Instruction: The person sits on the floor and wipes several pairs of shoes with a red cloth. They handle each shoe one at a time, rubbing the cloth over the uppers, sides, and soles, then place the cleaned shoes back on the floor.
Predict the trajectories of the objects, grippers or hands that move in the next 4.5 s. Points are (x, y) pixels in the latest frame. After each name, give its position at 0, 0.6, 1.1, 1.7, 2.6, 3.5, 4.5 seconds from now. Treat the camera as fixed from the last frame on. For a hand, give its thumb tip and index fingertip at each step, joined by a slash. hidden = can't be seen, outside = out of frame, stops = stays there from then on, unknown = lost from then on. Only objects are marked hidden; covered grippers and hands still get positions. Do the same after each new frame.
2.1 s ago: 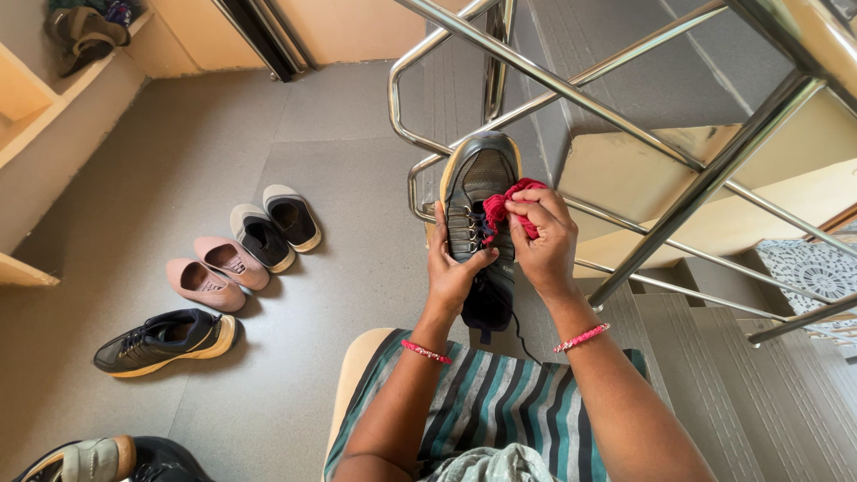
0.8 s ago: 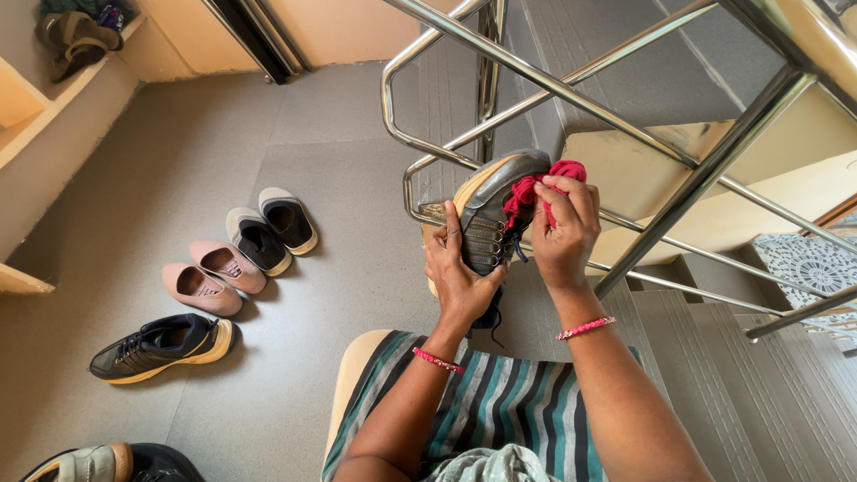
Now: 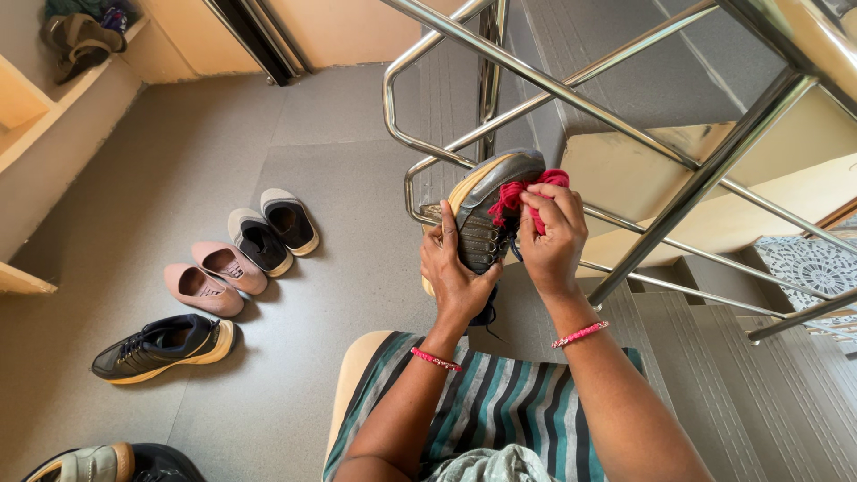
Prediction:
black sneaker with tan sole: (485, 225) (487, 225) (481, 222) (481, 226) (475, 218) (457, 216) (501, 122)
red cloth: (530, 194) (533, 194) (526, 198) (509, 199) (494, 202) (485, 220) hidden
left hand: (498, 266)/(440, 202) (500, 267)/(441, 203) (495, 264)/(434, 203) (495, 264)/(436, 203) (488, 259)/(425, 203) (472, 240)/(419, 203) (475, 162)/(451, 120)
right hand: (524, 202)/(524, 194) (527, 201)/(528, 193) (520, 206)/(519, 197) (508, 214)/(503, 202) (495, 220)/(488, 209) (483, 233)/(476, 220) (580, 207)/(554, 178)

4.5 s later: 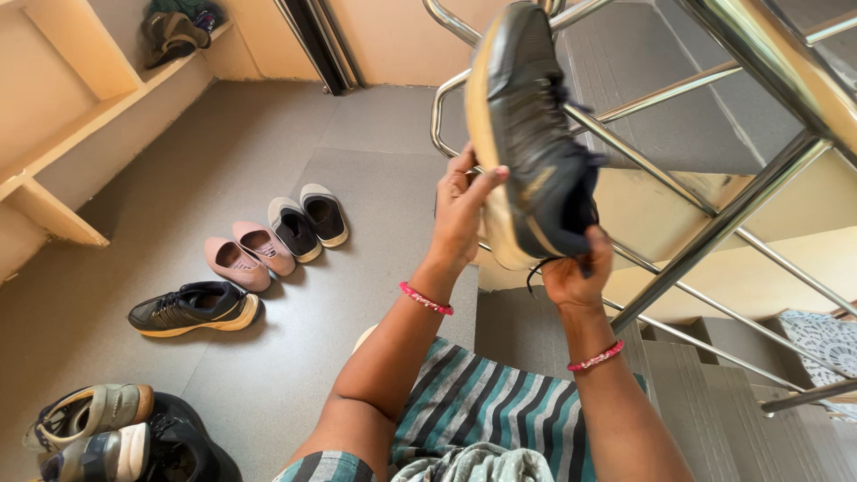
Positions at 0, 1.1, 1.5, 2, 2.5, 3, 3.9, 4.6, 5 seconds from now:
black sneaker with tan sole: (533, 141) (438, 153) (409, 154) (401, 166) (400, 163) (392, 160) (395, 165) (399, 163) (422, 185)
red cloth: hidden (512, 228) (425, 193) (443, 176) (434, 185) (425, 177) (424, 183) (402, 201) (398, 150)
left hand: (504, 171)/(489, 133) (422, 185)/(396, 139) (402, 188)/(376, 146) (379, 194)/(378, 162) (378, 195)/(372, 158) (375, 191)/(368, 157) (377, 193)/(370, 161) (385, 198)/(370, 159) (400, 212)/(396, 172)
right hand: (594, 227)/(575, 199) (511, 234)/(525, 219) (428, 214)/(422, 185) (449, 203)/(439, 175) (441, 204)/(426, 182) (435, 188)/(418, 168) (438, 196)/(422, 172) (402, 222)/(389, 197) (408, 157)/(392, 134)

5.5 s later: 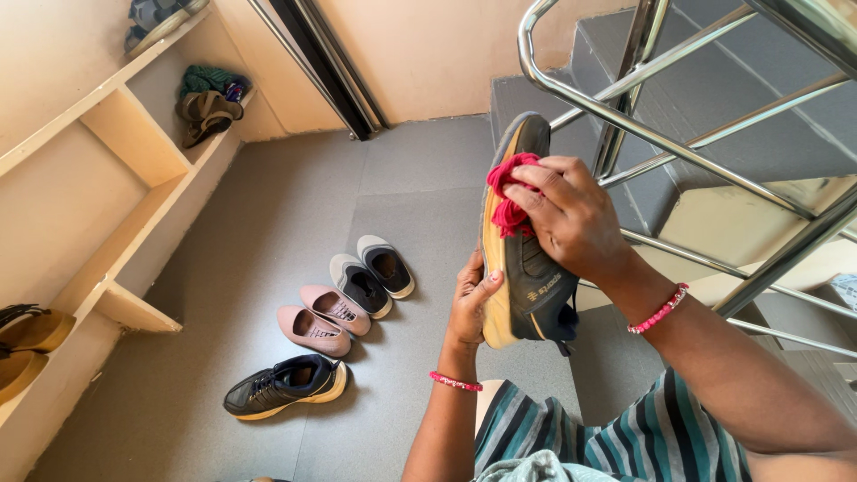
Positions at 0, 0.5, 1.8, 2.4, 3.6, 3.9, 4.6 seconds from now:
black sneaker with tan sole: (529, 241) (528, 250) (512, 235) (493, 246) (454, 292) (443, 278) (414, 252)
red cloth: (512, 191) (517, 196) (513, 189) (539, 198) (498, 315) (487, 308) (454, 276)
left hand: (502, 275)/(498, 233) (496, 281)/(503, 252) (478, 267)/(488, 241) (495, 282)/(479, 251) (447, 305)/(448, 313) (430, 324)/(411, 310) (430, 333)/(408, 318)
right hand: (531, 196)/(514, 179) (526, 207)/(509, 186) (521, 221)/(509, 195) (543, 203)/(541, 185) (472, 335)/(486, 307) (465, 322)/(479, 298) (436, 293)/(444, 273)

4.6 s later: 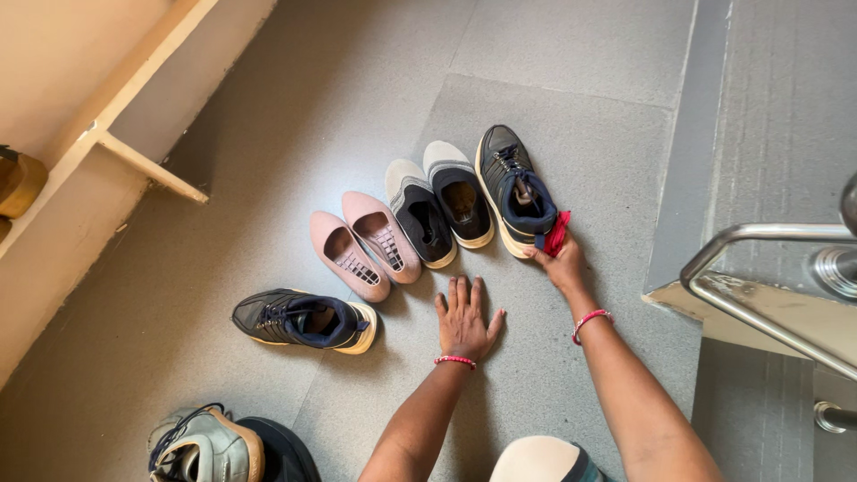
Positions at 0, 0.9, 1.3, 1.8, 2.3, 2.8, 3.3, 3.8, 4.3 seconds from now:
black sneaker with tan sole: (516, 189) (504, 167) (491, 170) (455, 176) (438, 176) (438, 176) (429, 184) (441, 311) (371, 344)
red cloth: (557, 233) (546, 210) (531, 212) (495, 219) (478, 238) (498, 281) (517, 319) (495, 320) (436, 350)
black sneaker with tan sole: (305, 321) (305, 321) (305, 321) (294, 331) (250, 364) stops
pink flat shoe: (349, 256) (349, 256) (349, 256) (302, 274) (250, 303) stops
pink flat shoe: (382, 237) (382, 237) (382, 237) (331, 250) (281, 273) stops
black and grey slip-on shoe: (420, 213) (420, 213) (420, 213) (367, 221) (319, 237) stops
black and grey slip-on shoe: (458, 194) (458, 194) (458, 194) (407, 195) (373, 197) stops
left hand: (502, 310)/(474, 276) (504, 312)/(480, 278) (507, 313)/(483, 278) (509, 313)/(485, 277) (506, 312)/(481, 279) (481, 291)/(459, 266) (443, 240)/(443, 227) (462, 366)/(460, 359) (415, 401)/(404, 400)
right hand: (523, 250)/(541, 221) (515, 228)/(532, 206) (502, 231)/(523, 202) (472, 242)/(494, 209) (467, 254)/(478, 238) (489, 297)/(498, 264) (502, 331)/(507, 302) (497, 333)/(495, 294) (443, 366)/(431, 331)

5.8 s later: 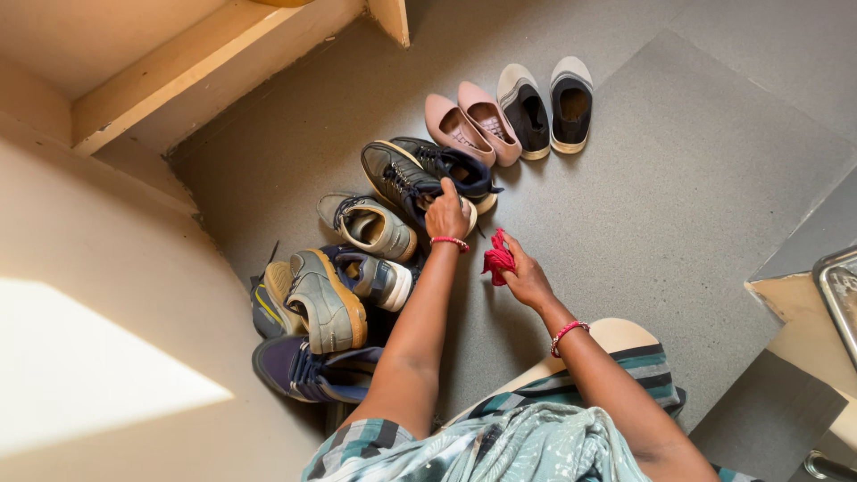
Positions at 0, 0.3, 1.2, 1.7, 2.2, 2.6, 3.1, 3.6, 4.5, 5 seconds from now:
black sneaker with tan sole: (408, 183) (399, 165) (385, 187) stops
red cloth: (498, 257) (503, 256) (501, 252) (472, 261) (443, 279) (449, 282) (492, 277) hidden hidden hidden
navy blue sneaker: (371, 277) (371, 277) (371, 277) (371, 277) (371, 277) (358, 278) (405, 278) (795, 244) outside outside
left hand: (464, 199)/(447, 189) (445, 190)/(438, 181) (464, 216)/(440, 188) (394, 216)/(362, 200) (331, 264)/(290, 260) (369, 265)/(353, 262) (415, 236)/(408, 225) (678, 314)/(728, 323) outside outside
right hand: (501, 268)/(504, 232) (506, 267)/(509, 230) (498, 256)/(493, 246) (491, 230)/(473, 248) (438, 261)/(432, 259) (447, 263)/(441, 262) (494, 256)/(485, 251) (749, 269)/(674, 236) outside outside

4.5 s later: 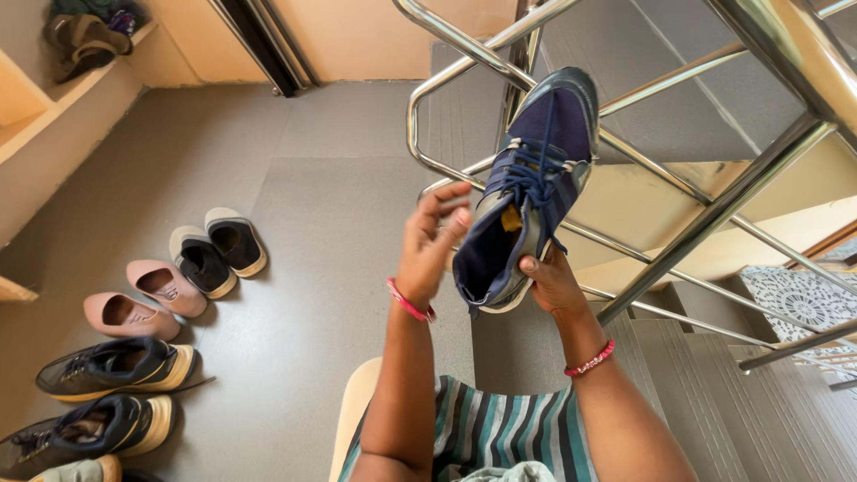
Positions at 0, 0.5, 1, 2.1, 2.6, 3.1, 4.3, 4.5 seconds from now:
red cloth: hidden hidden (568, 250) (554, 261) (534, 254) (531, 257) (499, 230) (503, 235)
navy blue sneaker: (532, 187) (490, 208) (486, 208) (501, 223) (496, 222) (479, 216) (482, 233) (486, 236)
left hand: (466, 215)/(465, 189) (473, 253)/(450, 202) (453, 270)/(444, 207) (464, 282)/(461, 215) (464, 289)/(452, 213) (462, 276)/(450, 222) (447, 260)/(459, 228) (451, 257)/(463, 231)
right hand: (521, 260)/(518, 217) (513, 253)/(503, 237) (588, 215)/(581, 228) (552, 230)/(521, 219) (537, 241)/(526, 221) (537, 232)/(531, 237) (498, 250)/(490, 225) (486, 260)/(475, 239)

